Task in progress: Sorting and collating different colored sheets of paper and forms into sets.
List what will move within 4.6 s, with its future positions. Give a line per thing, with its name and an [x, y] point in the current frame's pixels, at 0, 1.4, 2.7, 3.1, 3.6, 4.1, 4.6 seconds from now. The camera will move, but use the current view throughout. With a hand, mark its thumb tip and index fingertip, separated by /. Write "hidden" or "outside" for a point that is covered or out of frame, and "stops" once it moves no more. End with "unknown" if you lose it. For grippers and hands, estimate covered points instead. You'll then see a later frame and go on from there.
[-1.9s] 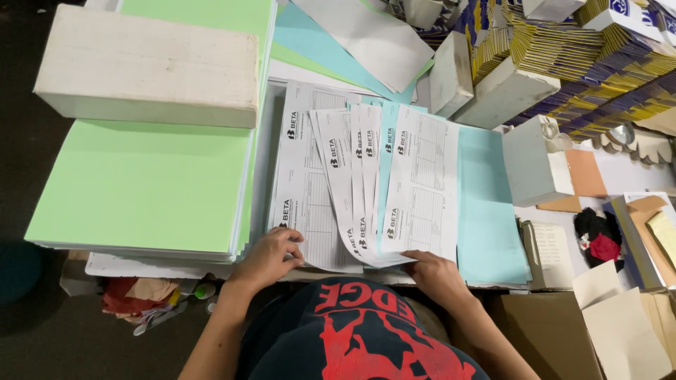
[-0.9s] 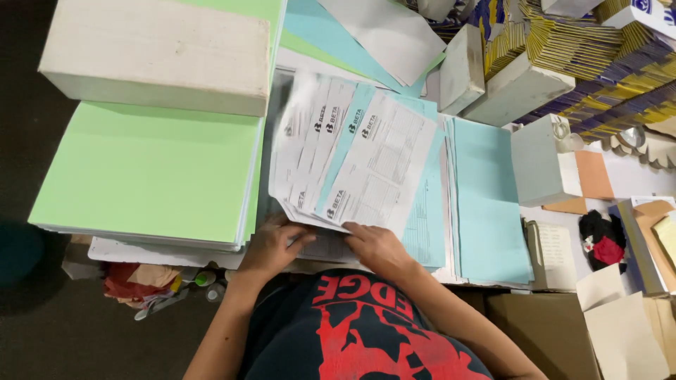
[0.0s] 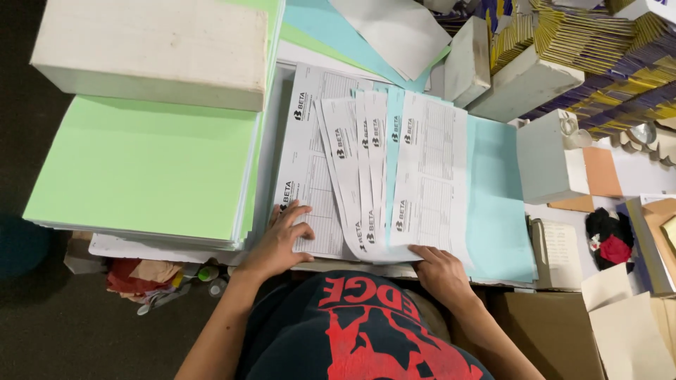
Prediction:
set of white and blue forms: [407, 174] [382, 113] [389, 172] [389, 166] [392, 163] [389, 157] [485, 141]
left hand: [311, 261]/[307, 241] [309, 244]/[308, 241] [311, 227]/[309, 197] [311, 222]/[310, 198] [307, 209]/[307, 193] [304, 201]/[306, 191] [321, 148]/[276, 114]
right hand: [420, 266]/[422, 271] [439, 204]/[431, 180] [403, 266]/[404, 262] [406, 265]/[411, 257] [424, 236]/[429, 230] [435, 211]/[437, 200] [631, 170]/[674, 131]

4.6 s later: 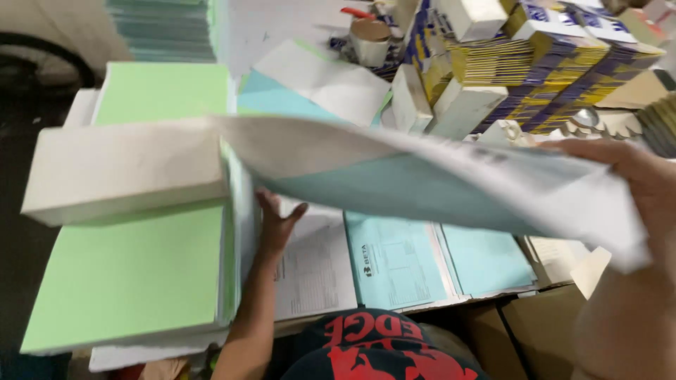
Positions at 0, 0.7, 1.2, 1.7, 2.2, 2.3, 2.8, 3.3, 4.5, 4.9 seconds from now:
set of white and blue forms: [423, 174] [401, 189] [394, 216] [381, 183] [389, 237] [373, 249] [380, 194] [381, 201] [381, 204] [453, 126]
left hand: [303, 206]/[257, 187] [312, 220]/[282, 198] [313, 233]/[309, 216] [297, 220]/[289, 214] [299, 222]/[295, 207] [304, 238]/[300, 221] [290, 218]/[252, 193] [291, 215]/[268, 193] [355, 184]/[325, 166] [380, 158]/[378, 143]
right hand: [543, 171]/[557, 135] [475, 241]/[488, 229] [450, 242]/[468, 231] [454, 237]/[465, 229] [454, 246]/[462, 238] [430, 249]/[439, 239] [457, 246]/[471, 225] [446, 240]/[454, 212] [413, 199]/[415, 183] [488, 141]/[492, 136]

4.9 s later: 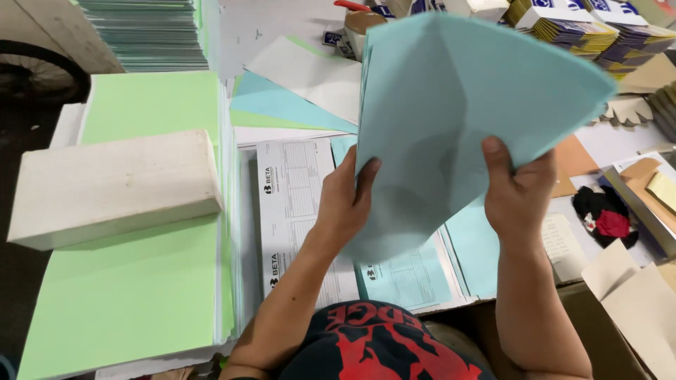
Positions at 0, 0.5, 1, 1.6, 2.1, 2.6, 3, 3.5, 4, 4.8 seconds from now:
set of white and blue forms: [449, 127] [457, 156] [461, 156] [459, 135] [472, 223] [471, 213] [472, 205] stops
left hand: [375, 164]/[372, 147] [387, 200]/[386, 185] [380, 210]/[383, 201] [385, 220]/[382, 210] [395, 283]/[397, 264] [390, 276]/[394, 258] [393, 266]/[394, 256] [340, 266]/[343, 256] [299, 278]/[302, 268] [288, 289]/[288, 275]
right hand: [487, 140]/[492, 134] [456, 188]/[466, 177] [440, 210]/[443, 204] [447, 211]/[456, 198] [501, 232]/[516, 219] [498, 227]/[510, 216] [440, 226]/[447, 211] [394, 240]/[395, 230] [328, 321]/[316, 289] [339, 276]/[329, 260]

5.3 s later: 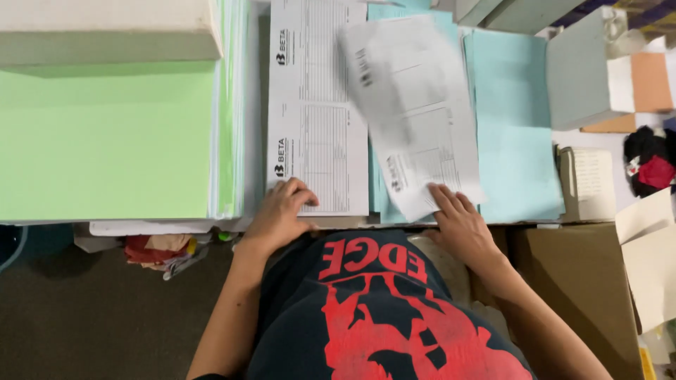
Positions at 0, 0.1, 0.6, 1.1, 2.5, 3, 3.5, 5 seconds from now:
set of white and blue forms: [414, 116] [434, 109] [404, 109] [445, 68] [414, 122] [416, 118] [465, 80] [430, 111]
left hand: [315, 230]/[313, 205] [313, 221]/[310, 204] [314, 217]/[310, 203] [314, 209]/[313, 205] [318, 214]/[311, 210] [320, 217]/[305, 209] [319, 215]/[313, 211] [323, 232]/[322, 205]
right hand: [426, 236]/[436, 213] [434, 225]/[440, 219] [439, 208]/[440, 202] [471, 159]/[446, 121] [430, 222]/[433, 222] [429, 218]/[438, 212] [517, 127]/[516, 91] [453, 201]/[429, 190]

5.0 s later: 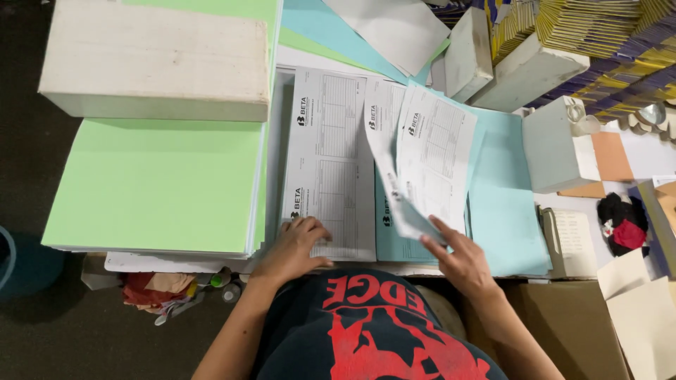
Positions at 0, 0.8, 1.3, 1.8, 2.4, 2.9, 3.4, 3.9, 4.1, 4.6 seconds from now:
set of white and blue forms: [425, 164] [426, 174] [423, 165] [423, 167] [420, 170] [412, 123] [358, 144] [397, 169] stops
left hand: [327, 266]/[327, 241] [383, 226]/[382, 218] [374, 215]/[375, 197] [313, 264]/[313, 250] [317, 252]/[308, 248] [320, 240]/[317, 235] [321, 232]/[308, 205] [319, 250]/[313, 247] stops
right hand: [445, 242]/[424, 230] [411, 274]/[401, 251] [430, 256]/[417, 247] [420, 265]/[425, 254] [432, 253]/[434, 247] [434, 200]/[413, 181] [410, 224]/[395, 222] [428, 255]/[429, 257] [422, 256]/[433, 249] [430, 247]/[440, 245]

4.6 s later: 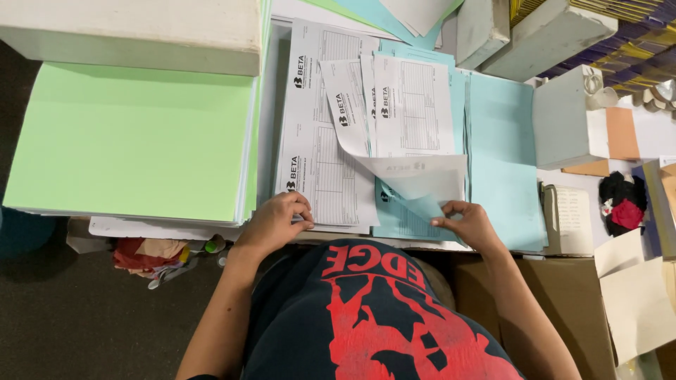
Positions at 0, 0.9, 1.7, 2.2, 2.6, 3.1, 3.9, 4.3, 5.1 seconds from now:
set of white and blue forms: [401, 135] [348, 109] [418, 129] [406, 147] [412, 150] [425, 135] [362, 104] [387, 145] [404, 133]
left hand: [313, 227]/[308, 223] [313, 205]/[295, 166] [319, 225]/[317, 218] [319, 224]/[311, 220] [315, 221]/[311, 218] [317, 226]/[310, 219] [318, 194]/[304, 155] [320, 242]/[321, 218] [324, 223]/[315, 218]
right hand: [432, 223]/[442, 222] [386, 189]/[376, 181] [442, 216]/[439, 197] [418, 240]/[417, 229] [420, 236]/[421, 228] [468, 194]/[483, 164] [391, 196]/[395, 196] [419, 237]/[416, 226] [421, 225]/[427, 216]

